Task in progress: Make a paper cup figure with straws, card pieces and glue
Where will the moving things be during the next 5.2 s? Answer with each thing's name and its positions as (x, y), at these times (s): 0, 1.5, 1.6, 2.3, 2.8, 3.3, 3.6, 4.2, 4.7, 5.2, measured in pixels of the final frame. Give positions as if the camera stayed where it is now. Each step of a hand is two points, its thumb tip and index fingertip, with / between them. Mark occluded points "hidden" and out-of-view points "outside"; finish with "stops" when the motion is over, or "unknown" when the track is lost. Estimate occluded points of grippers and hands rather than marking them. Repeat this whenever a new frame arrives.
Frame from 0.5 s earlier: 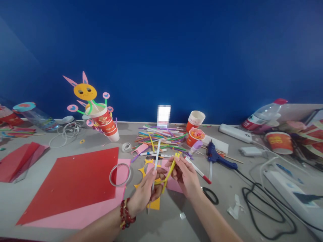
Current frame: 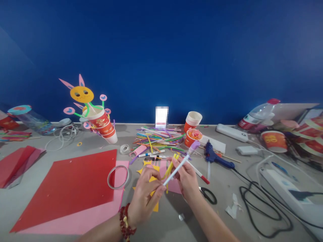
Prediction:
bunch of yellow and white straws: (170, 175) (163, 185) (162, 185) (160, 184) (161, 182) (161, 186) (159, 185) (161, 188) (161, 188) (163, 184)
left hand: (161, 186)/(166, 191) (163, 178)/(161, 178) (164, 176)/(161, 177) (160, 174)/(158, 178) (163, 178)/(158, 180) (164, 181)/(158, 180) (163, 178)/(157, 179) (168, 181)/(165, 180) (168, 180)/(165, 176) (167, 173)/(165, 177)
right hand: (173, 159)/(168, 161) (161, 170)/(161, 180) (160, 170)/(160, 179) (160, 169)/(159, 173) (160, 170)/(164, 175) (159, 170)/(163, 175) (160, 168)/(161, 174) (158, 171)/(159, 180) (160, 168)/(156, 174) (165, 165)/(160, 168)

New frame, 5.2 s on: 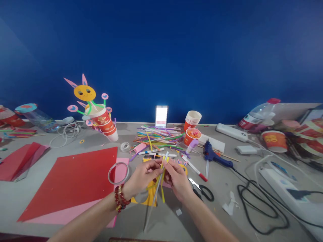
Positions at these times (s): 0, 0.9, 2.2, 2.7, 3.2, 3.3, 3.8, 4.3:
bunch of yellow and white straws: (160, 179) (162, 178) (162, 177) (163, 177) (160, 181) (160, 181) (159, 180) (153, 182)
left hand: (164, 169)/(163, 173) (166, 168)/(164, 172) (167, 168)/(165, 169) (169, 167)/(171, 172) (168, 170)/(166, 177) (167, 170)/(166, 177) (166, 173)/(164, 180) (159, 173)/(159, 183)

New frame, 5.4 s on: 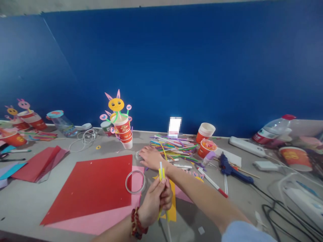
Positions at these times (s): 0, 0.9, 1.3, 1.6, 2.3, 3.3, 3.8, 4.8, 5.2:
bunch of yellow and white straws: (163, 183) (162, 182) (171, 177) (172, 180) (171, 181) (173, 180) (177, 185) (174, 183) (177, 190)
small roll of clear tape: (139, 155) (183, 192) (188, 188) (187, 188) (186, 186) (185, 186) (187, 188) (186, 187) (191, 191)
left hand: (166, 179)/(166, 188) (167, 175)/(169, 183) (178, 172)/(178, 178) (183, 178)/(181, 179) (182, 178)/(175, 180) (184, 184)/(182, 181) (180, 185)/(181, 179) (181, 185)/(180, 184) (185, 190)/(184, 194)
right hand: (141, 160)/(139, 158) (191, 203)/(188, 197) (198, 193)/(192, 189) (195, 183)/(191, 188) (194, 186)/(190, 186) (183, 193)/(186, 188) (184, 192)/(188, 189) (186, 192)/(189, 189) (185, 195)/(185, 186)

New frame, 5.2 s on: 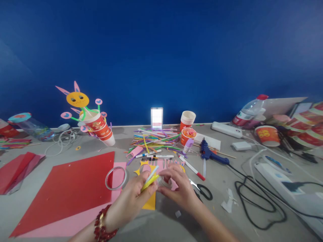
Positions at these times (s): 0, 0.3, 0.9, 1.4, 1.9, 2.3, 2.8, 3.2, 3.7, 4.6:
bunch of yellow and white straws: (148, 182) (147, 181) (146, 177) (147, 174) (149, 177) stops
small roll of clear tape: (163, 181) (163, 183) (178, 177) (183, 175) (175, 175) (168, 171) (167, 170) stops
left hand: (155, 181)/(156, 185) (157, 184)/(152, 189) (153, 167)/(155, 175) (152, 164)/(152, 173) (156, 172)/(155, 182) (156, 174)/(156, 183) (156, 174)/(158, 183) (156, 174)/(157, 183) (156, 174)/(157, 183) (155, 176)/(157, 186)
right hand: (157, 186)/(159, 176) (161, 191)/(157, 187) (165, 174)/(166, 180) (171, 172)/(170, 176) (163, 174)/(163, 178) (156, 169)/(157, 175) (156, 168)/(158, 173) (157, 168)/(157, 174) (155, 168)/(157, 174) (153, 168)/(154, 163)

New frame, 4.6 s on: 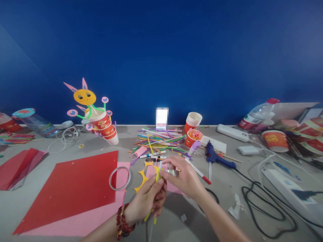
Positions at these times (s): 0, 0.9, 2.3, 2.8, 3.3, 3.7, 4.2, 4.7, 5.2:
bunch of yellow and white straws: (157, 179) (158, 185) (161, 184) (161, 183) (161, 189) (162, 181) (159, 177) (162, 182) (166, 189)
small roll of clear tape: (173, 172) (169, 174) (175, 177) (177, 179) (177, 178) (176, 181) (171, 178) (167, 177) (166, 175)
left hand: (164, 179)/(164, 189) (164, 183)/(164, 192) (166, 187)/(164, 199) (166, 187)/(164, 198) (168, 188)/(169, 199) (166, 179)/(166, 190) (160, 176)/(163, 188) (163, 184)/(163, 198) (166, 193)/(166, 209)
right hand: (161, 171)/(161, 166) (164, 180)/(158, 178) (177, 182)/(171, 176) (163, 179)/(166, 179) (164, 178)/(169, 181) (162, 174)/(170, 179) (168, 183)/(170, 178) (169, 186)/(168, 179) (168, 185)/(175, 187)

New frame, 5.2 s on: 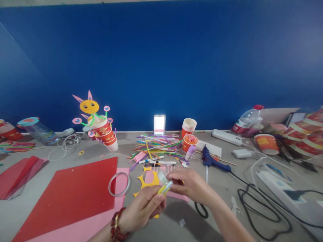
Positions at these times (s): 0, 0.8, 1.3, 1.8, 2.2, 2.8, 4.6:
bunch of yellow and white straws: (163, 190) (166, 195) (168, 199) (171, 200) (169, 197) (153, 177) (147, 188)
small roll of clear tape: (163, 177) (161, 180) (158, 180) (158, 188) (154, 192) (161, 190) (158, 185)
left hand: (163, 193)/(163, 210) (166, 197)/(166, 216) (169, 200)/(167, 220) (169, 197)/(167, 220) (168, 195)/(163, 202) (153, 180)/(156, 194) (146, 174)/(154, 173)
right hand: (165, 186)/(172, 189) (167, 187)/(163, 181) (163, 190)/(159, 181) (166, 184)/(159, 189) (157, 211)/(156, 193) (162, 210)/(165, 200) (158, 201)/(162, 193)

